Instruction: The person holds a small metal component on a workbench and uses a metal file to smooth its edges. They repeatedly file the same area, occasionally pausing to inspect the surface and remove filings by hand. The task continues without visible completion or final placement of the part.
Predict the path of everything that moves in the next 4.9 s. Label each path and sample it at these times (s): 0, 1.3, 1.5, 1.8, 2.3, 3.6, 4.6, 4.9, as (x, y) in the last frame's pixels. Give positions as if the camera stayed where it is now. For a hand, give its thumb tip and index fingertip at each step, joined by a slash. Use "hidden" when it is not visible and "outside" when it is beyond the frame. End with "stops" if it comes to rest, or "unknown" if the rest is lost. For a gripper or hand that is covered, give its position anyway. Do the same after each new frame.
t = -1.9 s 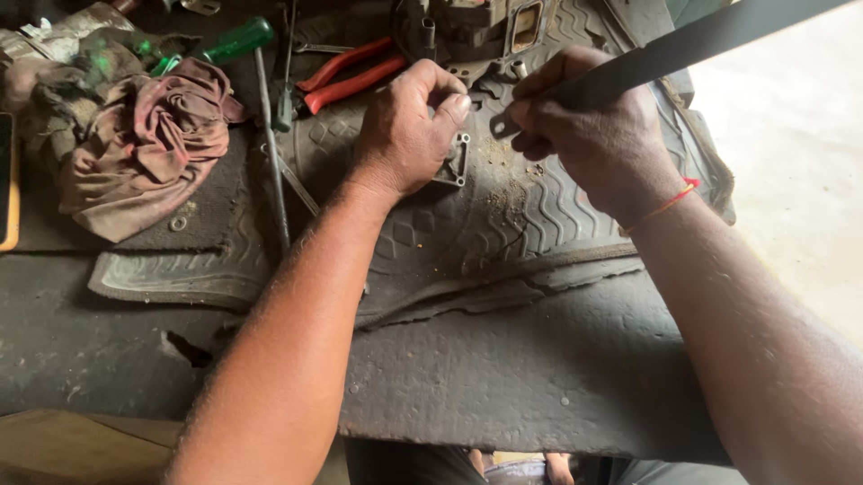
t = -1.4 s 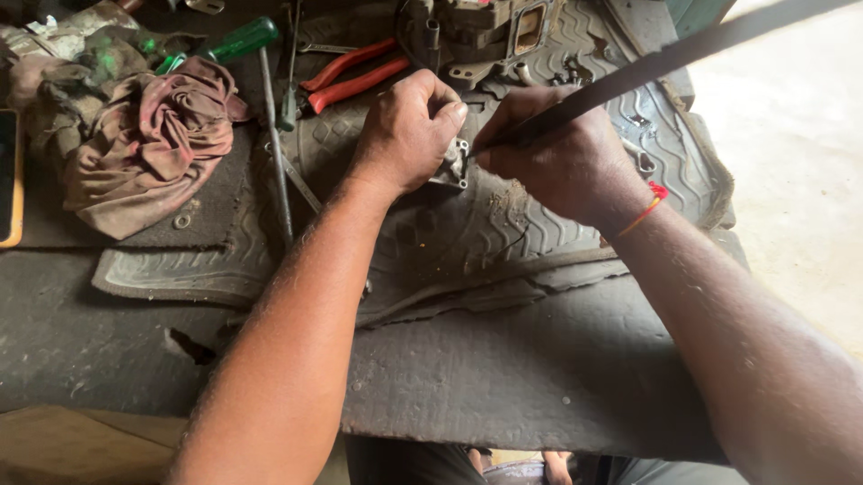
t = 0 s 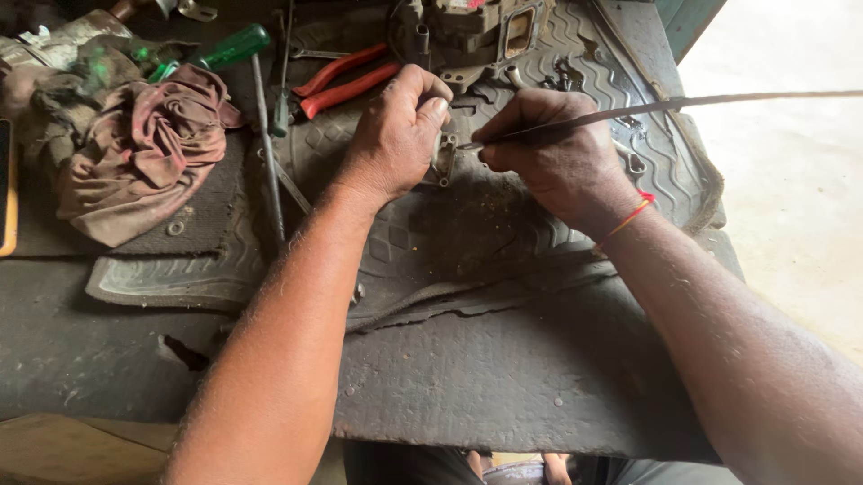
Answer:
long flat steel saw blade used as a file: (661, 106) (584, 45) (566, 48) (557, 47) (548, 48) (617, 33) (598, 31) (597, 30)
small metal cover plate: (442, 158) (441, 156) (438, 155) (442, 151) (445, 151) (429, 144) (441, 153) (442, 149)
left hand: (441, 98)/(443, 93) (451, 99)/(453, 92) (451, 97)/(453, 92) (458, 100)/(460, 93) (457, 97)/(454, 91) (428, 85)/(442, 82) (451, 93)/(464, 91) (449, 92)/(463, 90)
right hand: (485, 158)/(479, 141) (482, 117)/(483, 110) (469, 140)/(469, 135) (470, 139)/(472, 129) (471, 162)/(471, 151) (504, 119)/(508, 114) (494, 110)/(497, 98) (489, 109)/(494, 94)

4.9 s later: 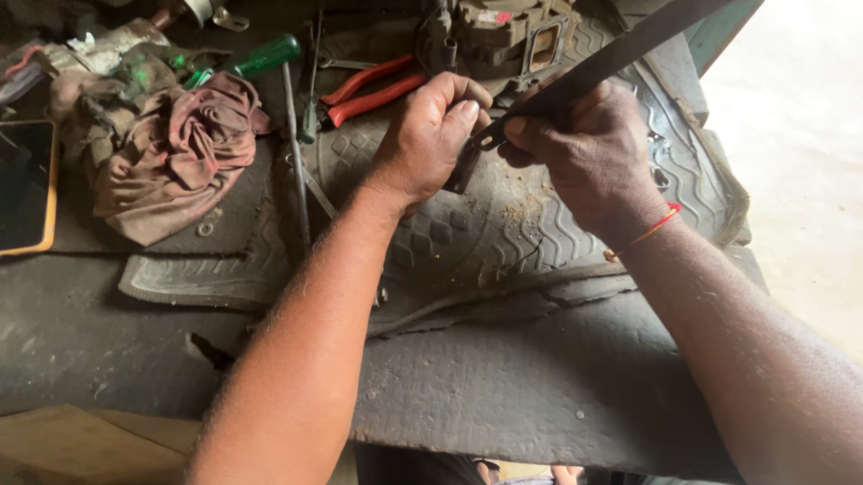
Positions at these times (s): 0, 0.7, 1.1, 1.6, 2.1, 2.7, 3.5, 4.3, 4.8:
long flat steel saw blade used as a file: (620, 51) (616, 56) (590, 67) (597, 63) (592, 69) (612, 62) (709, 82) (658, 284) (567, 302)
small metal cover plate: (464, 162) (462, 160) (459, 163) (460, 164) (458, 165) (463, 155) (459, 153) (453, 151) (449, 149)
left hand: (473, 106)/(486, 105) (467, 106)/(479, 104) (468, 102)/(480, 102) (466, 105)/(480, 105) (466, 105)/(480, 106) (465, 103)/(479, 101) (458, 95)/(475, 96) (456, 97)/(464, 99) (449, 89)/(461, 92)
right hand: (512, 124)/(517, 109) (504, 158)/(504, 143) (511, 129)/(507, 117) (511, 134)/(509, 123) (505, 139)/(508, 125) (500, 152)/(501, 136) (560, 120)/(566, 109) (581, 125)/(531, 132) (479, 216)/(486, 159)

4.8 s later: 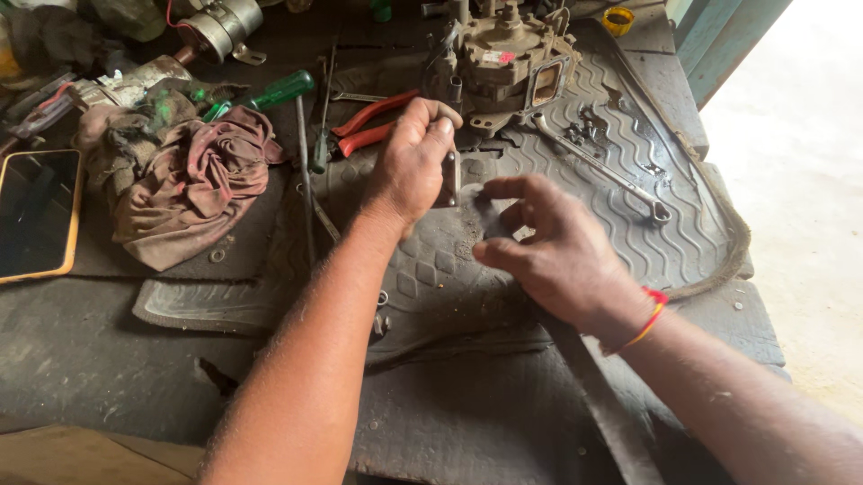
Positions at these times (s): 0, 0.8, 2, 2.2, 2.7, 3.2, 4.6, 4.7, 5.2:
left hand: (449, 120)/(460, 122) (451, 124)/(462, 125) (457, 126)/(467, 128) (457, 124)/(467, 127) (454, 128)/(464, 129) (448, 120)/(458, 124) (440, 116)/(451, 120) (456, 113)/(451, 116) (436, 117)/(437, 114)
right hand: (475, 249)/(484, 191) (477, 228)/(476, 184) (466, 231)/(468, 183) (472, 225)/(472, 176) (472, 219)/(469, 173) (471, 221)/(470, 177) (488, 219)/(482, 181) (485, 221)/(482, 176) (478, 233)/(475, 187)

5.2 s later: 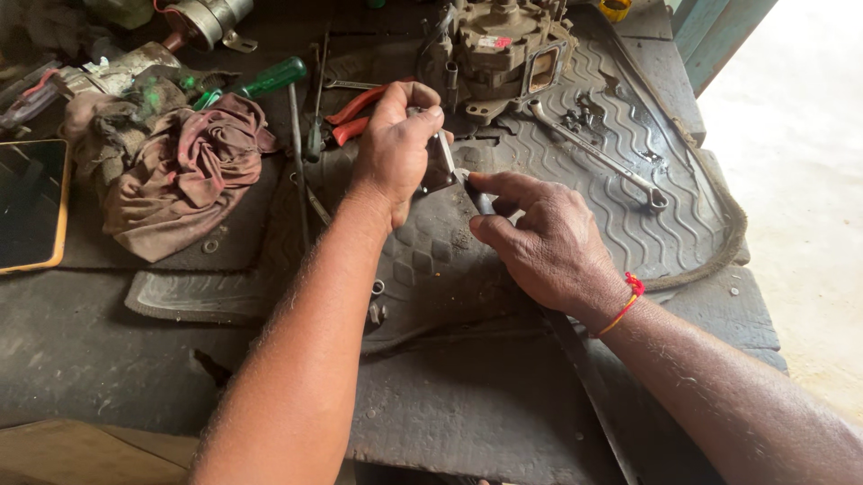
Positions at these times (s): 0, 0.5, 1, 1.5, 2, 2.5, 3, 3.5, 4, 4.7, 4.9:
long flat steel saw blade used as a file: (558, 326) (565, 322) (564, 306) (550, 324) (553, 319) (552, 325) (551, 312) (550, 312) (549, 311) (550, 315) (550, 304)
small metal cover plate: (438, 159) (433, 160) (447, 170) (467, 165) (470, 158) (473, 163) (472, 168) (472, 165) stops
left hand: (436, 107)/(437, 104) (450, 137)/(423, 130) (459, 186)/(450, 147) (453, 172)/(453, 157) (464, 159)/(459, 154) (463, 164)/(467, 147) (468, 163)/(470, 147) stops
right hand: (478, 222)/(475, 177) (486, 219)/(480, 172) (501, 197)/(507, 153) (482, 211)/(480, 167) (494, 189)/(491, 161) (496, 196)/(490, 170) (491, 189)/(488, 162) (491, 189)/(484, 160) (495, 187)/(490, 158) stops

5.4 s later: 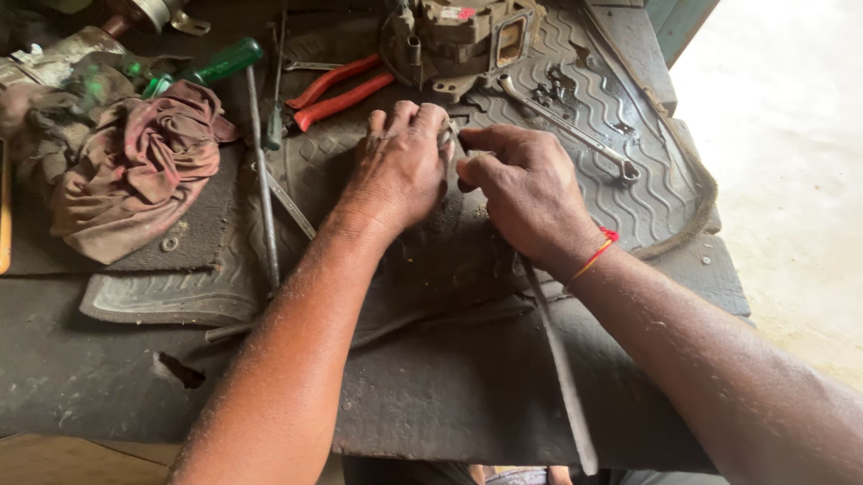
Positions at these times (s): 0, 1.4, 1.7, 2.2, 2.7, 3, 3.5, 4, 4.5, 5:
long flat steel saw blade used as a file: (535, 291) (545, 285) (557, 283) (580, 257) (566, 257) (561, 254) (642, 177) (640, 81) (637, 102) (639, 85)
small metal cover plate: (448, 139) (434, 131) (427, 128) (423, 140) (417, 130) (419, 138) (424, 137) (421, 135) (435, 141) (436, 139)
left hand: (444, 143)/(440, 124) (442, 138)/(437, 103) (435, 136)/(438, 99) (438, 139)/(429, 119) (449, 147)/(434, 130) (453, 174)/(425, 131) (433, 157)/(440, 87) (427, 150)/(436, 92) (450, 167)/(467, 109) (472, 146)/(462, 132)
right hand: (472, 167)/(465, 138) (472, 171)/(468, 136) (473, 175)/(458, 142) (499, 153)/(467, 134) (509, 146)/(488, 104) (515, 132)/(493, 107) (545, 111)/(501, 103) (553, 93)/(494, 123) (531, 103)/(483, 136) (527, 92)/(491, 128)

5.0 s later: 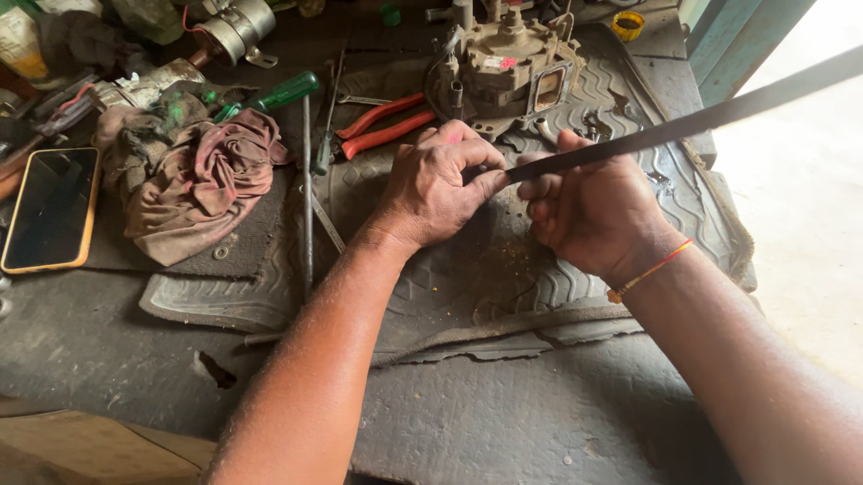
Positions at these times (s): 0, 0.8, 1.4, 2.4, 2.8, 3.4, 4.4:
long flat steel saw blade used as a file: (688, 125) (706, 71) (651, 59) (614, 66) (617, 67) (598, 74) (578, 72)
small metal cover plate: (475, 172) (467, 165) (472, 170) (470, 153) (474, 144) (466, 157) (460, 163)
left hand: (509, 180)/(501, 166) (490, 216)/(488, 138) (485, 202)/(480, 130) (475, 175)/(477, 126) (471, 160)/(480, 125) (477, 168)/(474, 141) (475, 164)/(475, 140)
right hand: (569, 129)/(530, 163) (561, 120)/(565, 139) (565, 78)/(560, 90) (527, 108)/(539, 101) (526, 117)/(541, 108) (517, 120)/(530, 96) (505, 127)/(522, 96)

